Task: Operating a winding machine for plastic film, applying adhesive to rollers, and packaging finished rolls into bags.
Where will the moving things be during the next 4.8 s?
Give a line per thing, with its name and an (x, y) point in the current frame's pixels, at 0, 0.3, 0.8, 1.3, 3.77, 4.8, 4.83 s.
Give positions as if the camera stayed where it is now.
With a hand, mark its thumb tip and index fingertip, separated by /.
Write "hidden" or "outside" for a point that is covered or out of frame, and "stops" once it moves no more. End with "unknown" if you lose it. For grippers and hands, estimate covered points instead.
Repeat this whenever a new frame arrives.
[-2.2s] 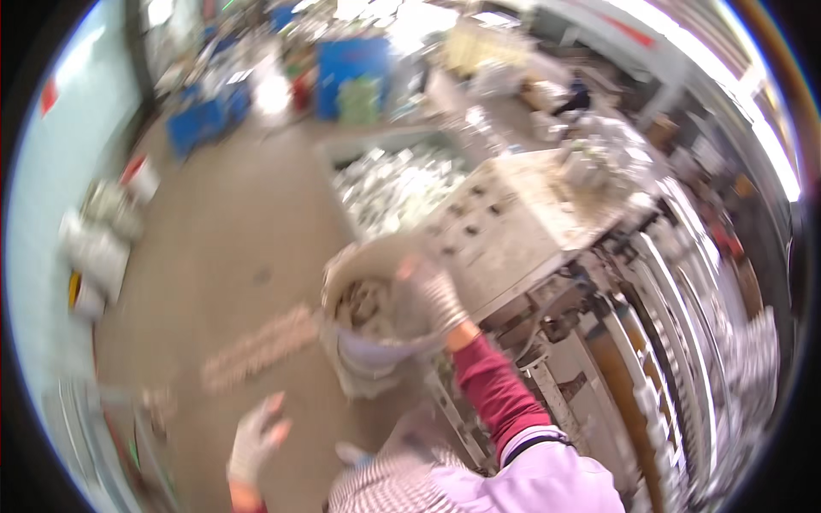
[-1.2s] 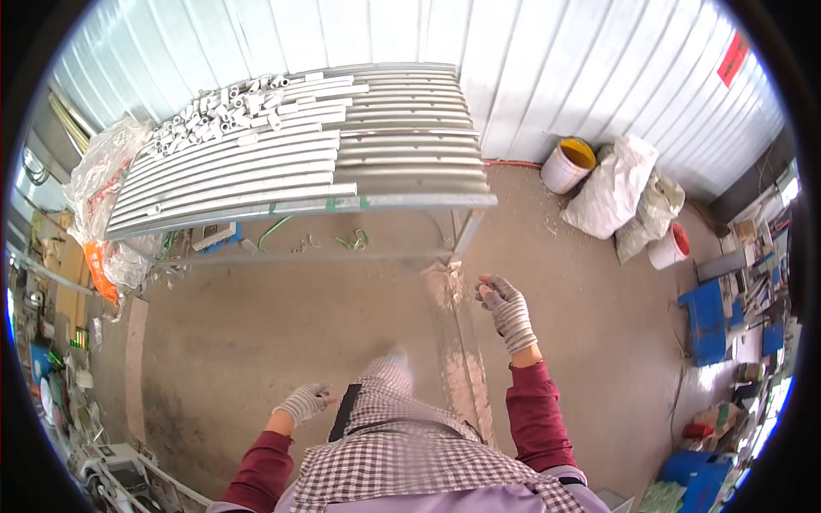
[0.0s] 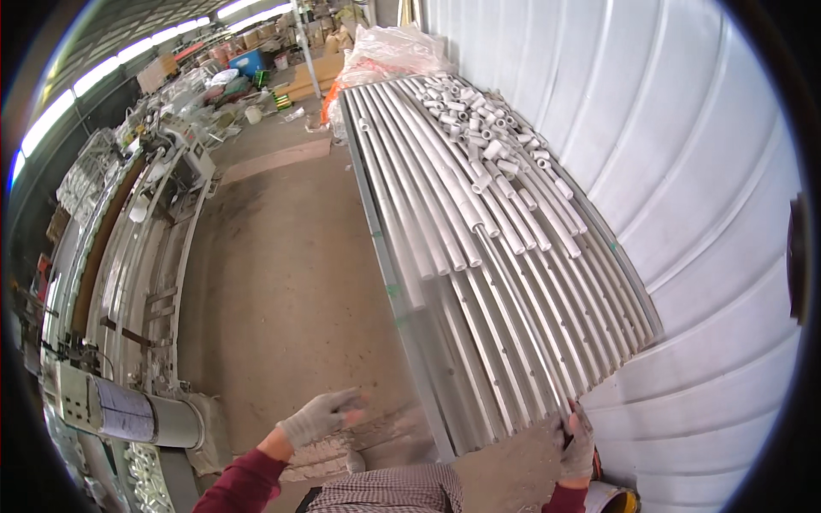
long shiny metal rod: (520, 295) (344, 304) (287, 300) (322, 320) (89, 469) (87, 463) (90, 461)
long white core tube: (443, 156) (356, 147) (323, 199) (366, 169) (64, 395) (47, 321) (48, 312)
left hand: (358, 418)/(362, 399) (298, 413)/(336, 389) (268, 411)/(275, 400) (301, 419)/(304, 419) unknown
right hand: (573, 416)/(567, 405) (331, 490)/(321, 469) (306, 284)/(303, 303) (333, 200)/(336, 212) unknown

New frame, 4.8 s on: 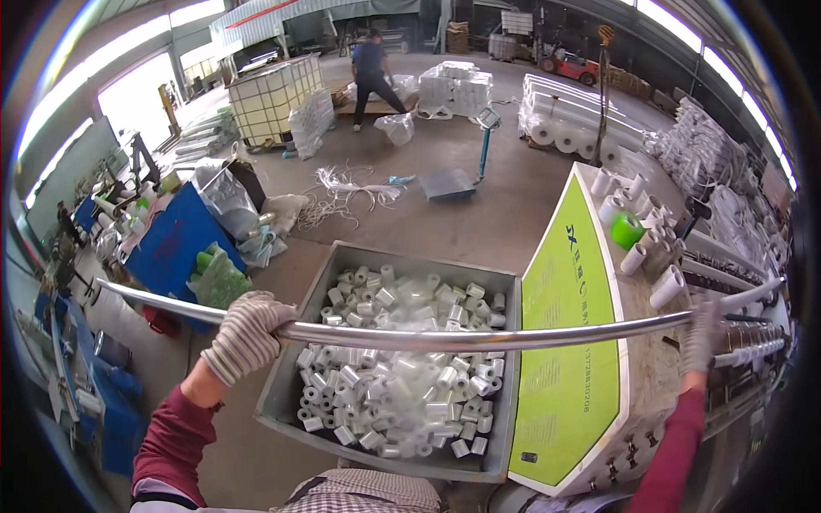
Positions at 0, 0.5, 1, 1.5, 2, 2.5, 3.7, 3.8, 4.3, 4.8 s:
long shiny metal rod: (488, 340) (475, 378) outside hidden hidden hidden hidden hidden hidden hidden
long white core tube: (741, 299) (765, 308) hidden hidden hidden hidden hidden hidden hidden hidden
left hand: (290, 326)/(290, 323) (237, 381)/(235, 372) outside unknown
right hand: (711, 301)/(704, 298) (682, 315)/(686, 305) outside outside unknown

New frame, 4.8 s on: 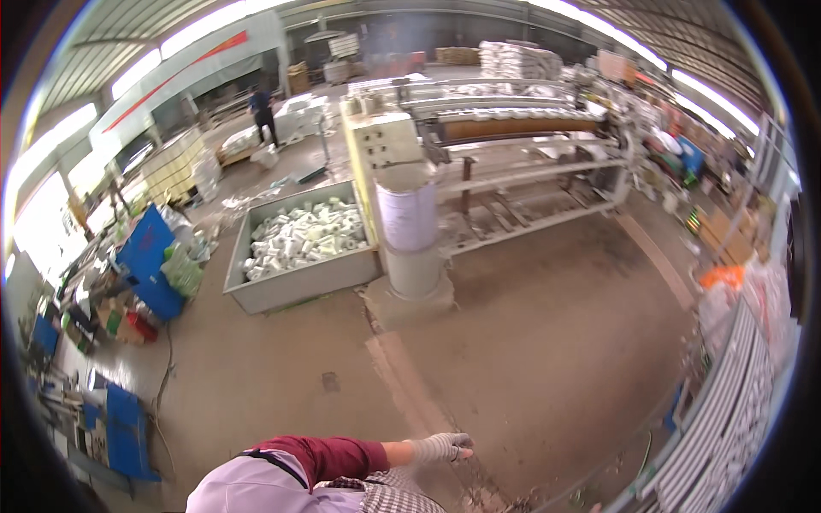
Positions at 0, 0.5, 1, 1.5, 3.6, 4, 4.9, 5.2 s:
long white core tube: hidden (470, 89) (470, 89) (470, 89) (462, 84) (464, 81) (448, 75) (447, 75)
left hand: (473, 455)/(475, 446) (473, 291)/(471, 293) (408, 184)/(404, 186) (403, 127)/(394, 128) (367, 165)/(364, 168) (360, 177)/(359, 182) (352, 174)/(352, 176) (354, 175)/(353, 178)
right hand: outside/(596, 506) (586, 391)/(595, 376) (503, 185)/(501, 178) (460, 105)/(459, 97) (442, 85)/(438, 90) (444, 85)/(441, 90) (416, 80)/(414, 83) (417, 79)/(414, 83)

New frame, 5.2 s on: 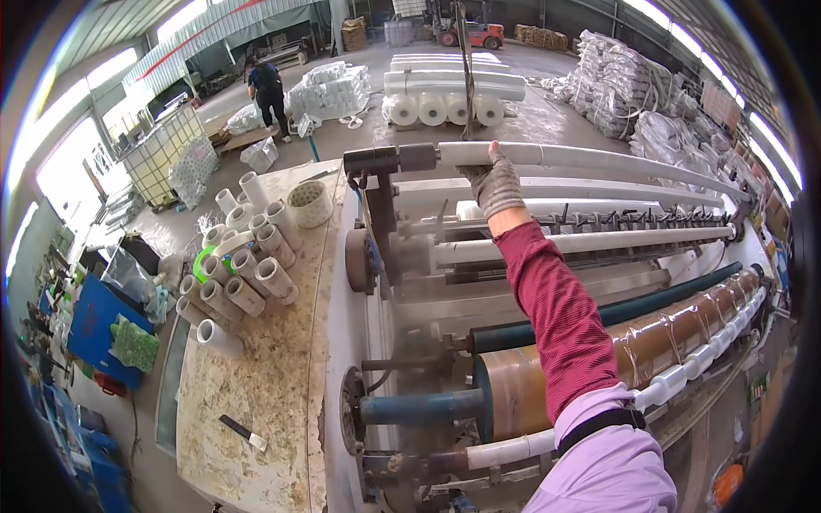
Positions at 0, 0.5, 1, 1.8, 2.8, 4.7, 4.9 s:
long white core tube: (603, 160) (602, 162) (599, 159) (594, 161) (518, 376) hidden hidden
left hand: outside outside outside outside (220, 512)/(219, 508) (87, 425)/(88, 429) (101, 429)/(101, 431)
right hand: (495, 140)/(483, 145) (498, 143)/(482, 148) (496, 141)/(482, 145) (496, 143)/(481, 146) (488, 454)/(471, 419) unknown

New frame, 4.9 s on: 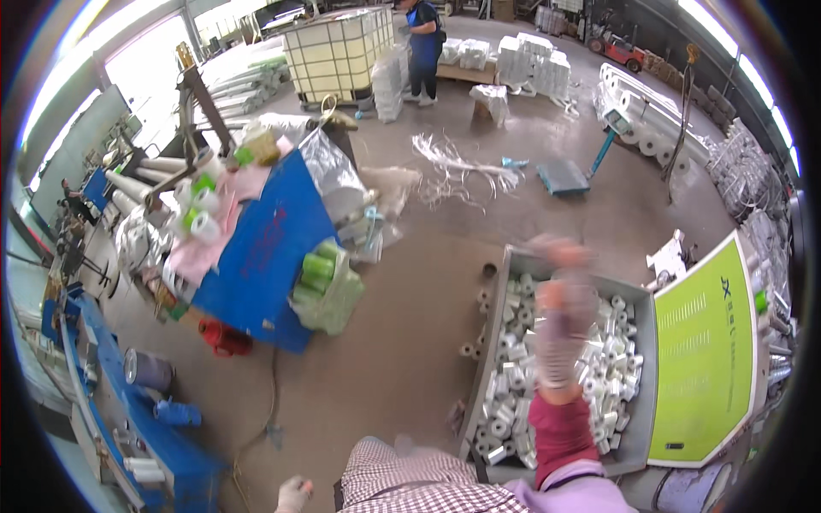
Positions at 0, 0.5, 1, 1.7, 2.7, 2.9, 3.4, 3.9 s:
left hand: (311, 485)/(306, 487) (359, 227)/(357, 229) (366, 196)/(363, 203) (399, 112)/(396, 115) (407, 74)/(406, 77) (410, 71)/(410, 74) (372, 81)/(371, 83) (384, 70)/(381, 73)
right hand: (545, 286)/(566, 242) (495, 338)/(496, 342) (470, 133)/(470, 135) (485, 111)/(486, 114) (458, 76)/(458, 79) (443, 67)/(443, 70) (408, 69)/(408, 73) (401, 63)/(401, 64)

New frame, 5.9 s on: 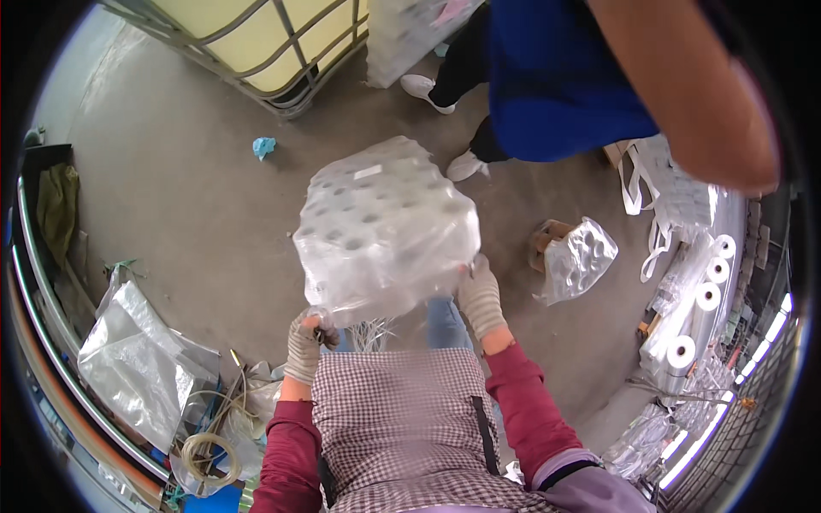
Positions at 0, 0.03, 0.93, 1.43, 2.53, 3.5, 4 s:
clear plastic bag of film rolls: (386, 231) (389, 235) (396, 265) (385, 267) (413, 253) (549, 167) (582, 125)
left hand: (315, 315)/(323, 325) (317, 316)/(326, 327) (366, 368)/(367, 374) (358, 365)/(362, 366) (381, 371)/(380, 369) (581, 340)/(573, 345) (628, 279)/(619, 286)
right hand: (461, 265)/(471, 259) (465, 275)/(473, 269) (449, 356)/(443, 356) (426, 358)/(421, 353) (458, 350)/(453, 347) (561, 285)/(558, 279) (610, 249)/(606, 251)

